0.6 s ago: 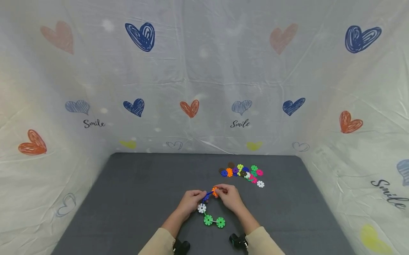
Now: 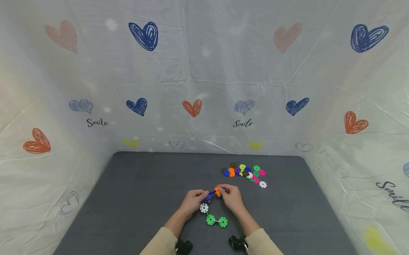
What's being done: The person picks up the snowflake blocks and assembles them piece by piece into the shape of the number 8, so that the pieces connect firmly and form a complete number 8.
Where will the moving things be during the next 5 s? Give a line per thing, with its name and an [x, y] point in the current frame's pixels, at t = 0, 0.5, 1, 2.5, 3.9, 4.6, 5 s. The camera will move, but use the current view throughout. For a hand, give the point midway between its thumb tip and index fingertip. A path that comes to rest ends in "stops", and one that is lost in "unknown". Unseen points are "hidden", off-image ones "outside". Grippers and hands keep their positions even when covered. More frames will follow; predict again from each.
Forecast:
snowflake block chain: [204, 208] [203, 215] stops
orange snowflake block: [218, 191] [213, 193] [217, 190] [212, 194] [211, 193] stops
right hand: [215, 188] [211, 193] [214, 189] [210, 190] [227, 184] [264, 186] [256, 189]

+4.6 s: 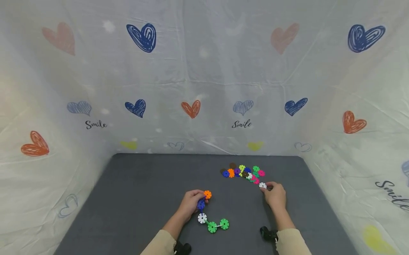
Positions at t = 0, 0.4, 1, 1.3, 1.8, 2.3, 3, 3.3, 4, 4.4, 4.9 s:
white snowflake block: [263, 186] [254, 187] [232, 187] [223, 190] [214, 194] [213, 196] [208, 190] stops
pink snowflake block: [256, 181] [256, 181] [256, 181] [256, 181] [256, 181] [256, 181] [256, 181] [256, 181] [253, 183] [251, 185] [252, 188]
right hand: [263, 187] [256, 190] [231, 189] [222, 191] [213, 196] [211, 197] [239, 182] [257, 183] [253, 184] [251, 184] [253, 191]

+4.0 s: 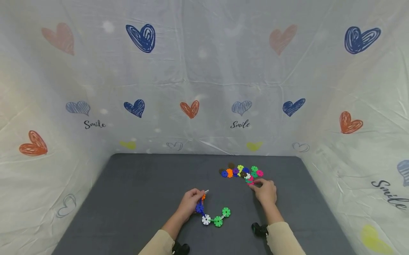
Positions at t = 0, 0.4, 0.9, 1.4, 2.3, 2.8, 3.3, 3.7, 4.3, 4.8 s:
pink snowflake block: [252, 183] [249, 184] [250, 188] [231, 189] [215, 190] [214, 192] stops
right hand: [251, 184] [250, 184] [251, 191] [231, 189] [213, 190] stops

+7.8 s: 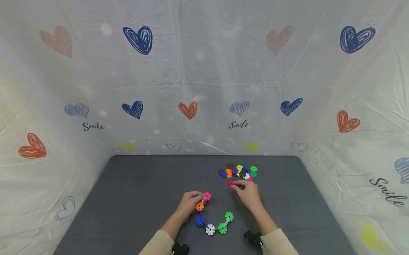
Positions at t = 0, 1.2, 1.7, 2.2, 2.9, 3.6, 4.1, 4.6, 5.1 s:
pink snowflake block: [231, 184] [214, 196] [213, 196] [212, 195] [207, 194] stops
pink snowflake block: [251, 178] [251, 178] [251, 178] [251, 178] [251, 179] [251, 180] [247, 181] [223, 187] [212, 192]
right hand: [230, 186] [212, 197] [211, 197] [209, 195] [246, 178] [249, 181] [247, 179] [222, 186] [211, 190]

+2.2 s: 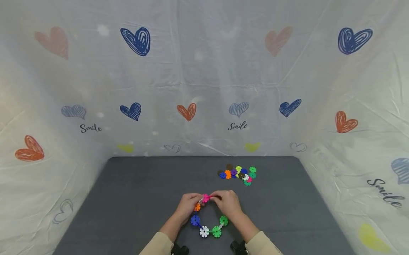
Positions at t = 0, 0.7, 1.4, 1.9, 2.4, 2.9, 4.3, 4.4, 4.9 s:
snowflake block chain: [204, 232] [215, 228] [217, 227] [217, 228] [217, 228] [217, 228] [219, 232] [218, 232] [225, 224]
orange snowflake block: [197, 207] [198, 210] [199, 211] [198, 211] [198, 211] [198, 212] [197, 221] [197, 220] [203, 218]
white snowflake block: [202, 201] [200, 203] [201, 203] [200, 203] [200, 204] [200, 205] [199, 213] [198, 214] [201, 212]
pink snowflake block: [206, 198] [203, 200] [203, 199] [202, 200] [203, 200] [202, 202] [201, 207] stops
pink snowflake block: [211, 197] [207, 195] [206, 195] [206, 195] [206, 195] [205, 197] [204, 202] [204, 203] [201, 201]
pink snowflake block: [249, 180] [250, 180] [250, 181] [246, 182] [222, 189] [212, 194] [209, 198] [208, 198] [203, 196]
right hand: [209, 197] [245, 179] [248, 182] [246, 180] [221, 187] [210, 191] [228, 184] [235, 183] [246, 188]

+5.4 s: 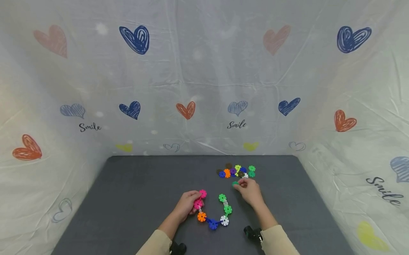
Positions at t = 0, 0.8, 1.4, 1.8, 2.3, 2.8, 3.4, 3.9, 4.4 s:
green snowflake block: [235, 183] [210, 194] [210, 192] [210, 192] [210, 194] [209, 195] [203, 190] stops
right hand: [234, 186] [208, 196] [209, 194] [208, 194] [207, 195] [209, 195] [244, 177] [244, 178] [246, 180]

